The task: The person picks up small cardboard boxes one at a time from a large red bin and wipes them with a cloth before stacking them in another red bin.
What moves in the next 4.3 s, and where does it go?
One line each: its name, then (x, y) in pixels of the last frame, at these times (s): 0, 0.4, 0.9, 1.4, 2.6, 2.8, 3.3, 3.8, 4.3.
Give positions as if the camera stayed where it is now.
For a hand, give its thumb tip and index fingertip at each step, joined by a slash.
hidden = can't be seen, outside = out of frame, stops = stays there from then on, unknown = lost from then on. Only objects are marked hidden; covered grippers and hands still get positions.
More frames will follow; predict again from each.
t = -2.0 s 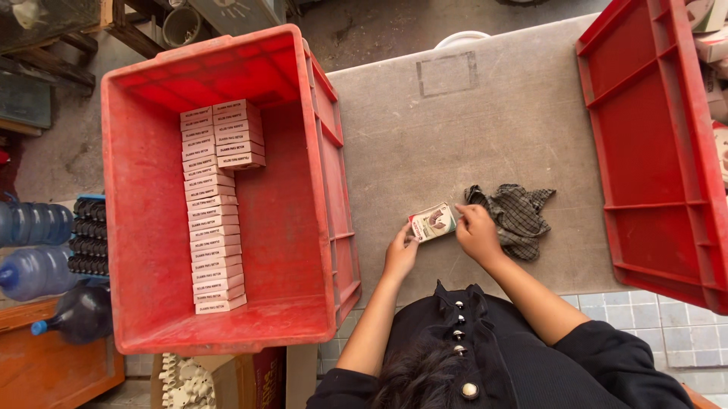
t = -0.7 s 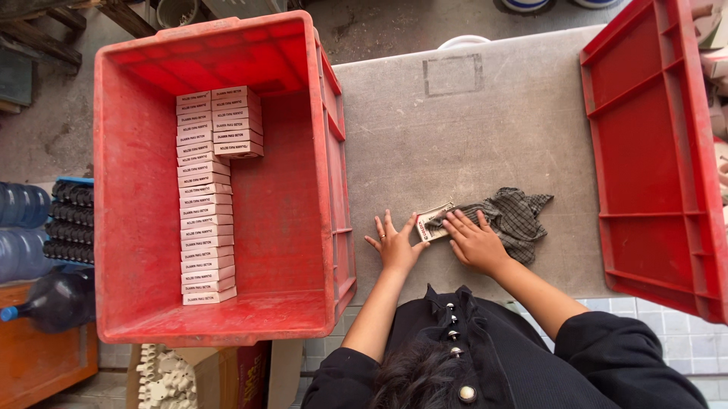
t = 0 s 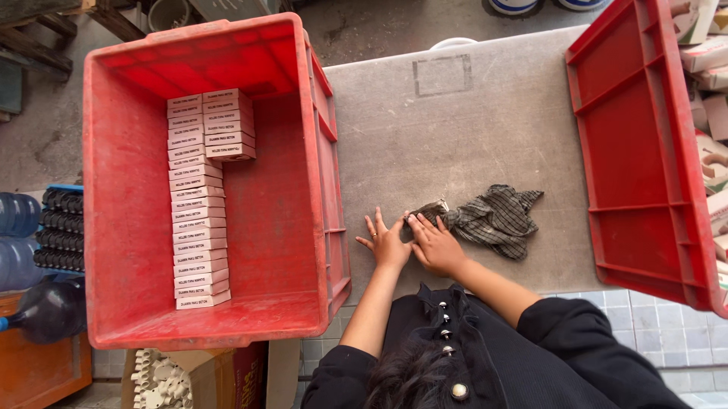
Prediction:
small printed cardboard box: (429, 218) (426, 224) (423, 223) (424, 220) (422, 226) (423, 223) (415, 226) (424, 220) (416, 220)
right hand: (411, 247)/(407, 220) (428, 234)/(424, 210) (421, 233)/(421, 208) (426, 239)/(420, 216) (425, 225)/(418, 216) (426, 225)/(423, 205) (414, 237)/(413, 214) (435, 255)/(429, 229) (419, 254)/(407, 232)

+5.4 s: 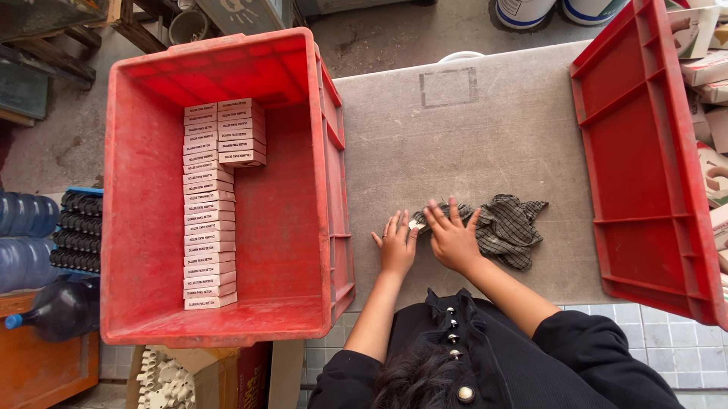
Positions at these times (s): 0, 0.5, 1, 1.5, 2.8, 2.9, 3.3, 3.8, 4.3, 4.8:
small printed cardboard box: (419, 225) (418, 227) (430, 219) (431, 218) (437, 211) (435, 211) (436, 214) (430, 212) (431, 214) (426, 223)
left hand: (417, 229)/(408, 211) (422, 236)/(412, 217) (418, 232)/(415, 222) (415, 230)/(413, 223) (434, 235)/(421, 207) (434, 235)/(420, 208) (420, 216)/(417, 203) (430, 235)/(409, 199) (431, 236)/(410, 202) (426, 251)/(413, 212)
right hand: (435, 235)/(423, 209) (435, 247)/(419, 218) (436, 255)/(414, 229) (436, 250)/(413, 225) (459, 233)/(452, 193) (450, 236)/(443, 197) (477, 205)/(471, 189) (442, 245)/(435, 225) (442, 235)/(439, 213) (422, 258)/(420, 238)

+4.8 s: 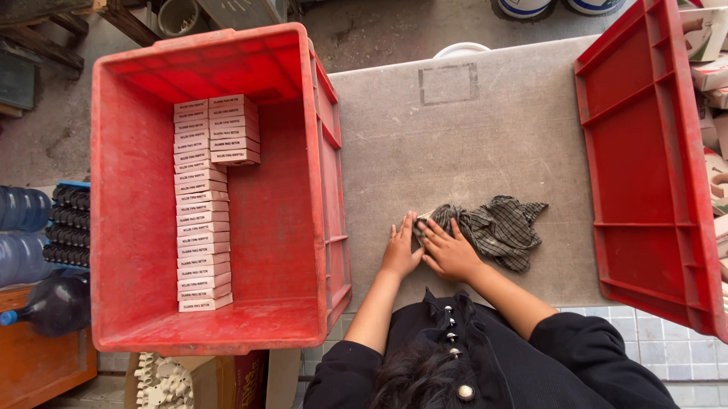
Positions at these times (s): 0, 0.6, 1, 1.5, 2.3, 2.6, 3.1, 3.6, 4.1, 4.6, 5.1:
left hand: (424, 251)/(411, 211) (424, 251)/(407, 213) (428, 252)/(407, 213) (427, 251)/(406, 213) (426, 228)/(413, 214) (424, 237)/(410, 208) (422, 236)/(409, 210) (420, 237)/(412, 214) (423, 235)/(413, 213) (430, 251)/(402, 208) (427, 248)/(407, 209)
right hand: (420, 258)/(418, 237) (425, 267)/(415, 240) (432, 258)/(424, 230) (417, 262)/(416, 230) (468, 223)/(466, 202) (435, 241)/(422, 210) (424, 257)/(408, 228) (430, 255)/(414, 230) (439, 241)/(427, 211) (446, 218)/(440, 204) (446, 221)/(444, 196)

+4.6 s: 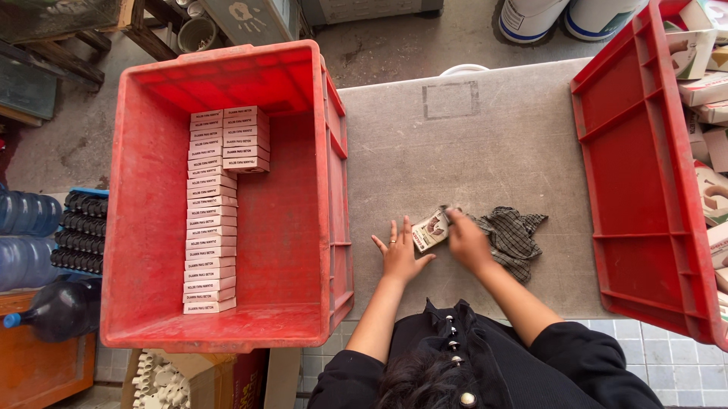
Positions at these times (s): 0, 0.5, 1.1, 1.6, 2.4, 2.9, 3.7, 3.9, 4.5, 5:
small printed cardboard box: (430, 231) (431, 231) (437, 241) (396, 213) (248, 175) (245, 170) stops
left hand: (433, 258)/(406, 216) (430, 256)/(411, 217) (430, 265)/(417, 225) (381, 240)/(351, 209) (246, 185)/(233, 174) (258, 184)/(247, 185) (256, 179)/(246, 183) (248, 183)/(242, 188) (592, 161)/(582, 140) outside
right hand: (449, 227)/(443, 213) (449, 231)/(447, 206) (467, 234)/(463, 219) (424, 218)/(427, 187) (267, 174)/(277, 164) (246, 173)/(265, 157) (287, 163)/(297, 167) (273, 159)/(291, 165) (679, 207)/(643, 164) outside

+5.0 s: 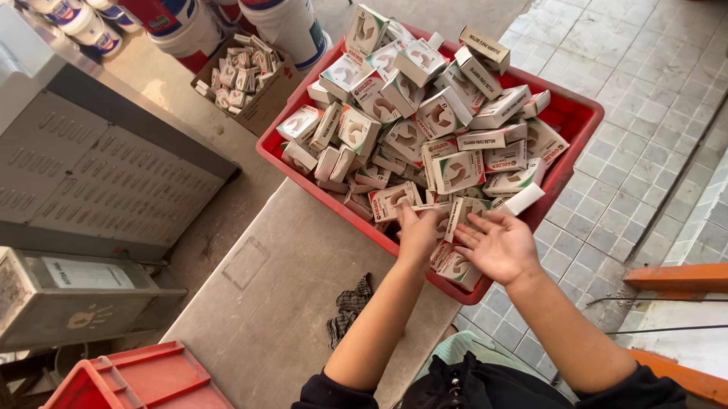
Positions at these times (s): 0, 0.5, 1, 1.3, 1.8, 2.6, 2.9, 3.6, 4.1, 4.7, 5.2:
dark checkered cloth: (350, 310) (350, 310) (350, 310) (350, 310) (364, 310) (355, 322) (354, 320) (355, 323) (353, 322) (352, 327) (356, 316)
small printed cardboard box: (432, 212) (435, 207) (379, 225) (289, 332) (312, 378) (312, 378) (311, 379) (306, 384) (304, 382) (303, 381) (312, 370)
left hand: (448, 209)/(407, 198) (426, 212)/(415, 201) (356, 229)/(340, 215) (266, 342)/(267, 333) (303, 394)/(296, 389) (324, 395)/(292, 379) (324, 395)/(288, 380) (319, 398)/(284, 383) (327, 396)/(283, 380) (328, 396)/(281, 383) (307, 387)/(288, 379)
right hand: (486, 212)/(468, 215) (447, 223)/(439, 226) (397, 232)/(395, 205) (302, 335)/(299, 310) (334, 348)/(322, 332) (314, 386)/(305, 356) (321, 388)/(302, 369) (314, 399)/(296, 377) (316, 403)/(299, 381) outside/(298, 395) (320, 340)/(305, 341)

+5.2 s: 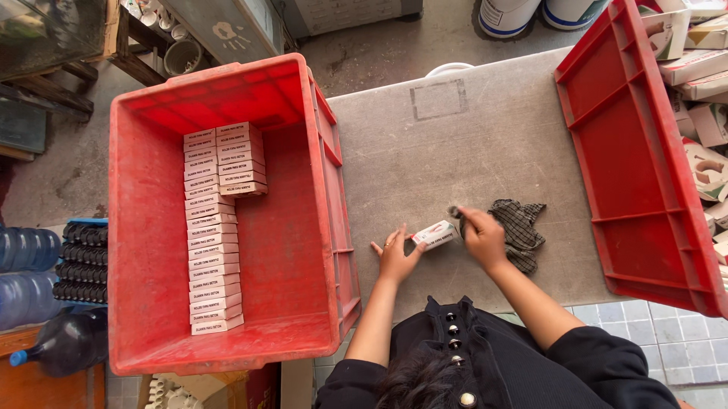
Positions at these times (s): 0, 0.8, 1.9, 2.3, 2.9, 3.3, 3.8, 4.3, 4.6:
dark checkered cloth: (514, 231) (510, 233) (500, 234) (499, 233) (503, 233) (500, 233) (501, 234) (513, 231) (495, 235)
small printed cardboard box: (435, 235) (429, 232) (424, 232) (422, 232) (423, 232) (420, 231) (422, 234) (429, 234) (420, 239)
right hand: (466, 220)/(455, 210) (447, 234)/(435, 213) (431, 264)/(415, 233) (431, 263)/(414, 233) (441, 246)/(424, 221) (423, 246)/(410, 228) (436, 247)/(418, 226) (478, 219)/(464, 201) (428, 264)/(412, 239)

